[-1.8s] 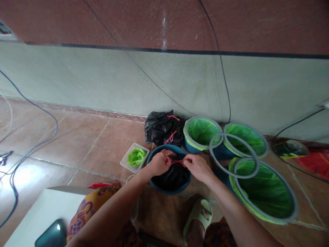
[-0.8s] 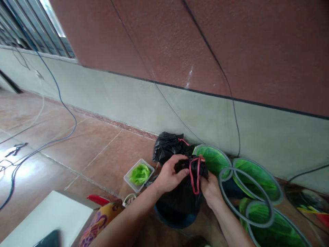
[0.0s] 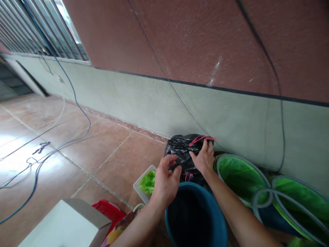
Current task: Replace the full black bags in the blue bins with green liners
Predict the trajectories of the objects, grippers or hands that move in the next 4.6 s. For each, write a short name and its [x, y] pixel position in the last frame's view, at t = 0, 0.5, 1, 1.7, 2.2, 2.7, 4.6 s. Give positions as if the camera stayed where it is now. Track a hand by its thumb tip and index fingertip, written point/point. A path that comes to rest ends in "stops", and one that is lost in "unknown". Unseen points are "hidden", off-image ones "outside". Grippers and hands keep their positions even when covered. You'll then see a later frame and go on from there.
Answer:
green bin liner: [148, 183] [148, 183] [148, 183] [148, 183] [147, 184] [176, 179] [234, 210]
left hand: [178, 168]/[177, 159] [184, 172]/[184, 166] [182, 166]/[181, 162] [128, 183]/[130, 181] [140, 203]/[143, 197] unknown
right hand: [191, 153]/[205, 142] [182, 154]/[189, 148] [191, 155]/[194, 148] [149, 198]/[148, 196] [151, 180]/[152, 179] [190, 189]/[195, 184] outside/[328, 243]

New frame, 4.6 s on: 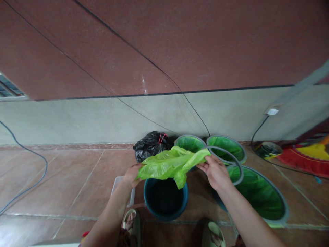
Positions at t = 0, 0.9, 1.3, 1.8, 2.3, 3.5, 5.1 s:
green bin liner: [172, 165] [172, 176] [168, 181] [171, 169] [171, 176] [170, 163] hidden
right hand: [203, 155]/[204, 156] [178, 164]/[184, 168] [194, 169]/[192, 170] [215, 165]/[210, 163] [192, 177]/[188, 160] [218, 165]/[212, 152] unknown

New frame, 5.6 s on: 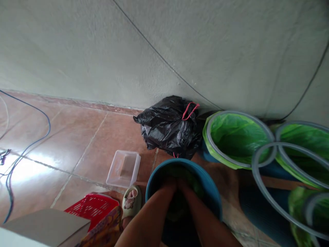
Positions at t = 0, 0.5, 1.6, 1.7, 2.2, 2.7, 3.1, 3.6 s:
green bin liner: [180, 192] [182, 211] [188, 214] [189, 213] [189, 211] [187, 202] [186, 198] [186, 202]
left hand: [178, 181]/[178, 183] [160, 192]/[164, 189] [174, 198]/[176, 192] [171, 197]/[172, 192] [164, 173]/[165, 171] [164, 159]/[162, 166] [163, 158]/[162, 163] [153, 176]/[153, 177]

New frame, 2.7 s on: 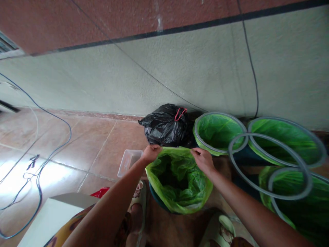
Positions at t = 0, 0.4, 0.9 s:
left hand: [162, 149]/[160, 155] [161, 150]/[161, 155] [154, 163]/[154, 165]
right hand: [191, 150]/[190, 152] [191, 152]/[189, 153] [199, 161]/[196, 164]

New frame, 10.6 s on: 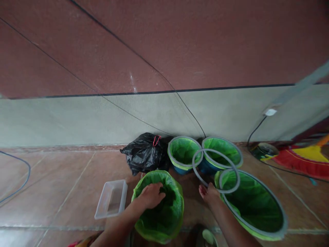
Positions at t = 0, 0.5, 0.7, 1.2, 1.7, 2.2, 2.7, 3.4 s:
grey plastic bin ring: [216, 171] [189, 159] [161, 176] [157, 204] stops
left hand: [163, 194]/[164, 188] [147, 167]/[147, 165] [131, 156]/[138, 161] [140, 178]/[140, 179] [141, 178]/[143, 177] [141, 182]/[141, 182] [141, 183]/[141, 185] [141, 184]/[140, 186]
right hand: [208, 182]/[207, 184] [195, 179]/[197, 180] [180, 188]/[182, 191] [180, 195]/[181, 188] [180, 192]/[180, 189] [179, 193]/[179, 193] stops

